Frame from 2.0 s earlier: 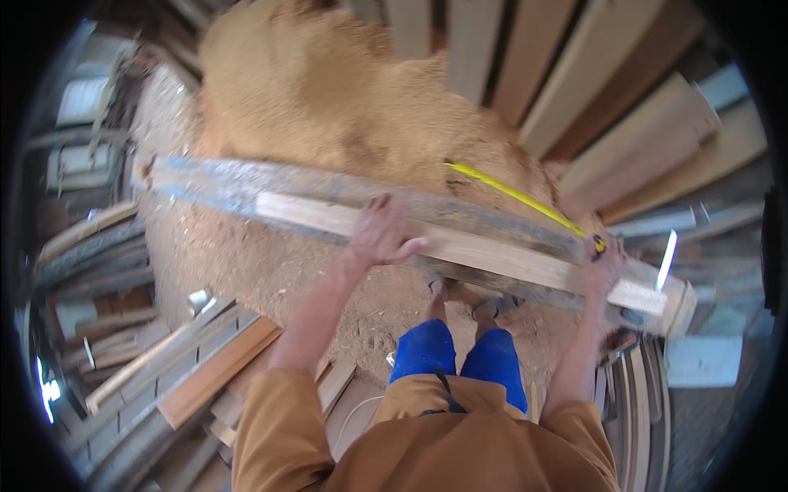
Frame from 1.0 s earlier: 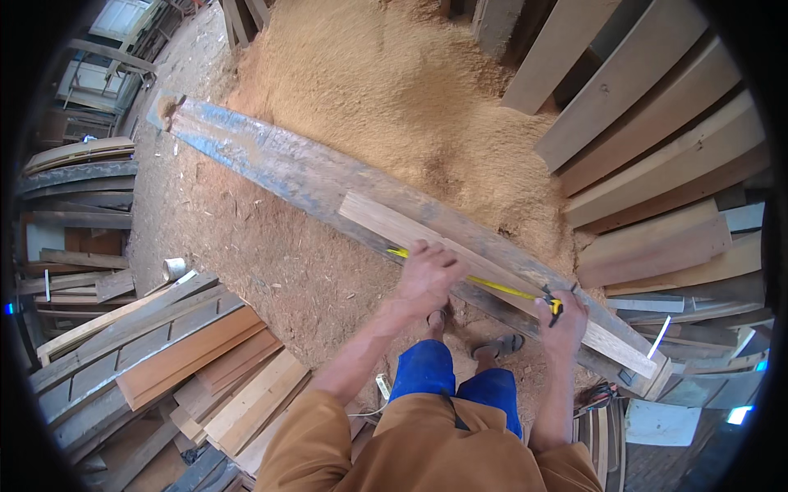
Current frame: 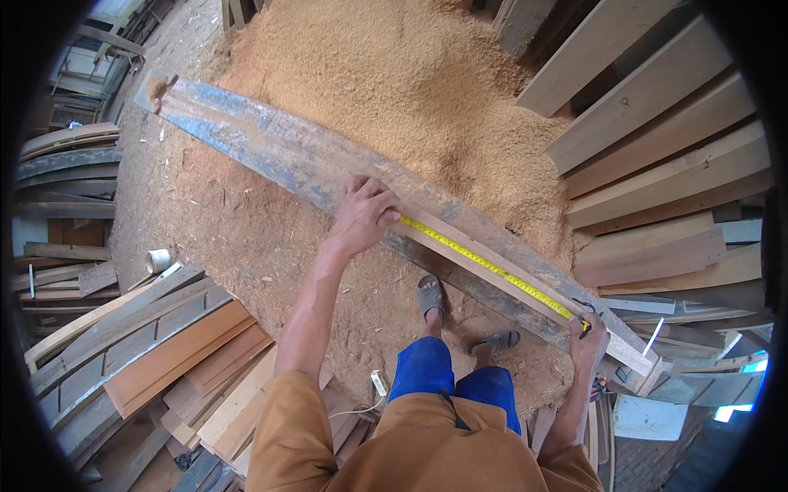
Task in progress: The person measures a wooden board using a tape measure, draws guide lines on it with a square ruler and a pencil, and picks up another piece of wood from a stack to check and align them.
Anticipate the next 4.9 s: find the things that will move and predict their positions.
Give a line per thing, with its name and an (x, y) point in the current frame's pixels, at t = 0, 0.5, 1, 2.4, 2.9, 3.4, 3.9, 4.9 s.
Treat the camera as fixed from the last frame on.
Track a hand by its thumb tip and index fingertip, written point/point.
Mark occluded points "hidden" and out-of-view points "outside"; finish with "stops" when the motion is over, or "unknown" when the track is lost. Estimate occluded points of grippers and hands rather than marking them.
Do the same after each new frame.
left hand: (395, 215)/(395, 207) (397, 215)/(397, 208) (399, 214)/(397, 208) (387, 211)/(389, 208) (360, 199)/(361, 195) stops

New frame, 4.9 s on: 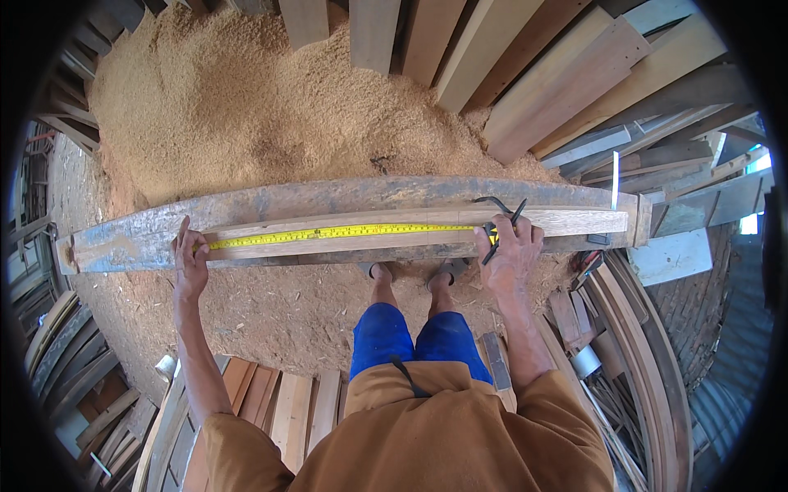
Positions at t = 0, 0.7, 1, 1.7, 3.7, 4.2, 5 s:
yellow tape measure: (490, 234) (531, 231) (557, 228) (558, 225) (556, 226) (562, 228) (575, 226)
black pencil: (505, 230) (542, 228) (565, 224) (566, 222) (564, 224) (570, 226) (581, 226)
left hand: (200, 243)/(200, 241) (309, 222)/(308, 220) (394, 218)/(392, 214) (399, 219)/(398, 215) (394, 217)/(397, 213) (403, 218)/(405, 213) (427, 217)/(427, 212)
right hand: (481, 233)/(497, 218) (517, 229)/(531, 219) (544, 224)/(556, 214) (545, 222)/(557, 211) (542, 223)/(557, 211) (549, 224)/(562, 214) (562, 222)/(574, 214)

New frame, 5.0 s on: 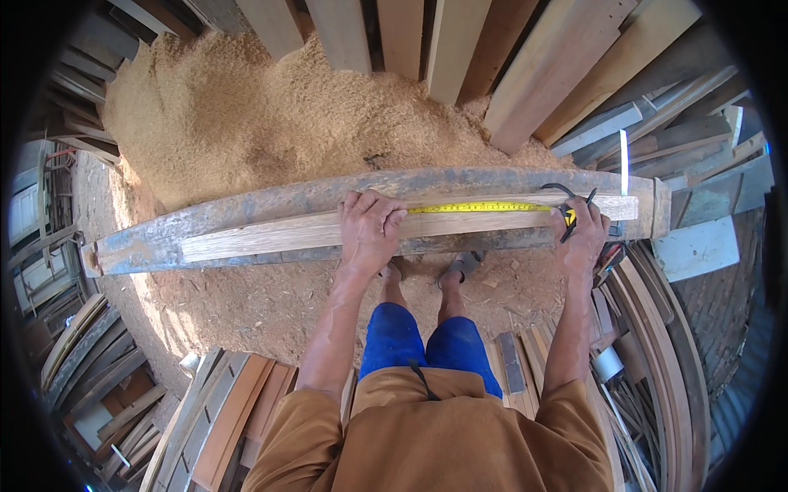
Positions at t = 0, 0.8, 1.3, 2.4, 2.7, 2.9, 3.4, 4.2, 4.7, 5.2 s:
yellow tape measure: (568, 215) (567, 217) (565, 216) (611, 210) (606, 211) (603, 209) (606, 208) (615, 209) (633, 218) (633, 214)
black pencil: (579, 215) (578, 216) (576, 215) (623, 211) (621, 211) (620, 211) (621, 209) (622, 209) (640, 219) (641, 215)
left hand: (399, 212)/(399, 207) (397, 213)/(399, 208) (396, 212)/(396, 208) (359, 216)/(360, 211) (357, 216)/(355, 214) (352, 217)/(351, 215) (358, 217)/(352, 216) (364, 218)/(366, 215) (348, 220)/(348, 219) (350, 220)/(347, 220)
right hand: (557, 211)/(571, 202) (556, 213)/(569, 203) (554, 214)/(568, 202) (608, 207)/(620, 198) (606, 206)/(619, 197) (606, 206)/(618, 197) (606, 204)/(617, 196) (607, 206)/(619, 195) (625, 216)/(636, 206) (626, 212)/(637, 201)

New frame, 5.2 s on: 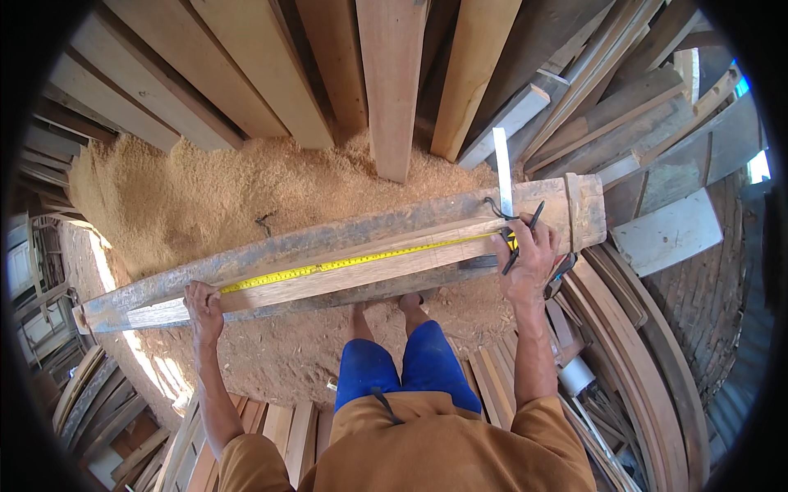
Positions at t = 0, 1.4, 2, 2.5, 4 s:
yellow tape measure: (510, 239) (509, 239) (510, 239) (502, 238) (222, 289)
black pencil: (523, 237) (523, 237) (523, 237) (517, 235) (282, 262)
left hand: (214, 293)/(212, 294) (215, 293)/(212, 294) (216, 293)/(212, 295) (212, 299)/(211, 297) (150, 312)/(150, 311)
right hand: (499, 238)/(514, 221) (497, 238)/(514, 221) (498, 238)/(514, 222) (491, 236)/(507, 220) (274, 271)/(277, 257)

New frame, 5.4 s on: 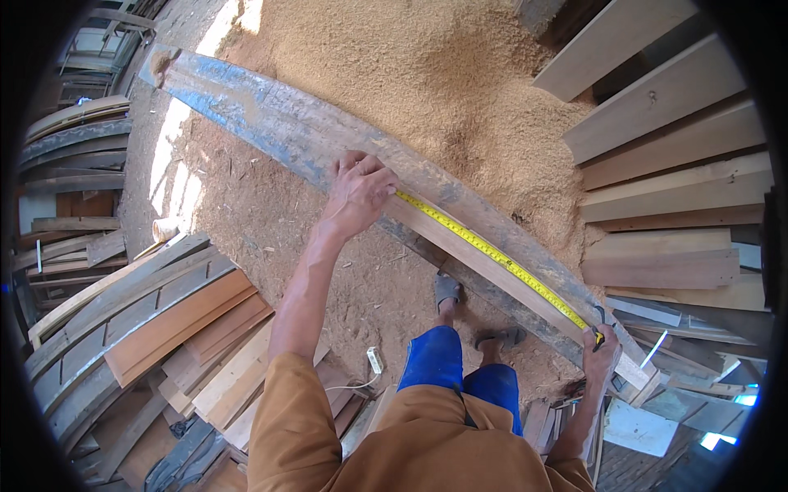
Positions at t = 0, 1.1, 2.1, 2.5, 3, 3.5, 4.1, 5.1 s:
yellow tape measure: (597, 337) (596, 337) (599, 342) (602, 343) (591, 343) (591, 344) (593, 345) (627, 368)
black pencil: hidden hidden hidden (602, 345) (596, 347) (595, 347) (596, 346) (626, 367)
left hand: (386, 191)/(392, 183) (386, 192)/(393, 184) (383, 189)/(389, 185) (361, 179)/(368, 179) (350, 176)/(355, 174) (354, 175)/(356, 175) (374, 182)/(383, 183) (534, 278)/(531, 273)
right hand: (588, 332)/(597, 332) (589, 333)/(597, 331) (585, 338)/(596, 331) (587, 335)/(599, 333) (583, 336)/(598, 334) (582, 336)/(597, 334) (583, 337)/(596, 335) (615, 358)/(629, 354)

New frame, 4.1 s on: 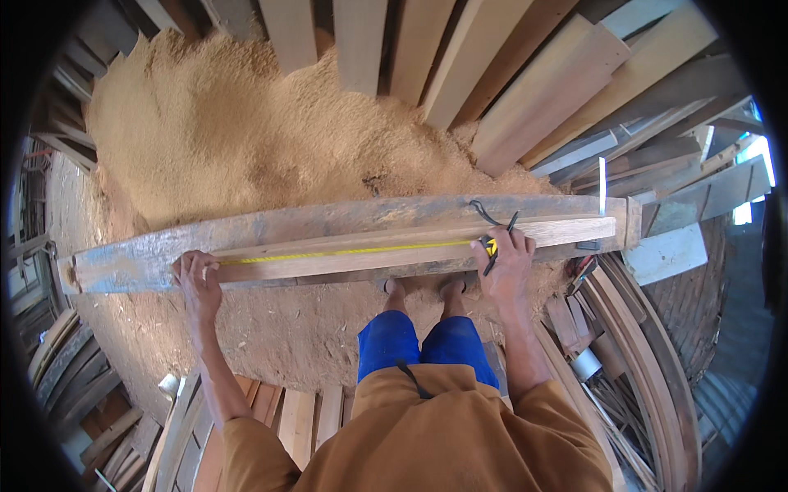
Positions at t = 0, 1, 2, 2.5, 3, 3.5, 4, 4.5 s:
yellow tape measure: (489, 246) (566, 233) (539, 231) (540, 231) (545, 238) (544, 238) (536, 238) (530, 239)
black pencil: (501, 242) (573, 228) (547, 229) (547, 229) (467, 262) (453, 259) stops
left hand: (209, 265)/(212, 262) (378, 233)/(373, 231) (392, 232)/(387, 231) stops
right hand: (478, 244)/(493, 232) (551, 230)/(565, 215) (533, 229)/(537, 214) (532, 230)/(537, 214) (449, 261)/(451, 240) (432, 249)/(435, 237) stops

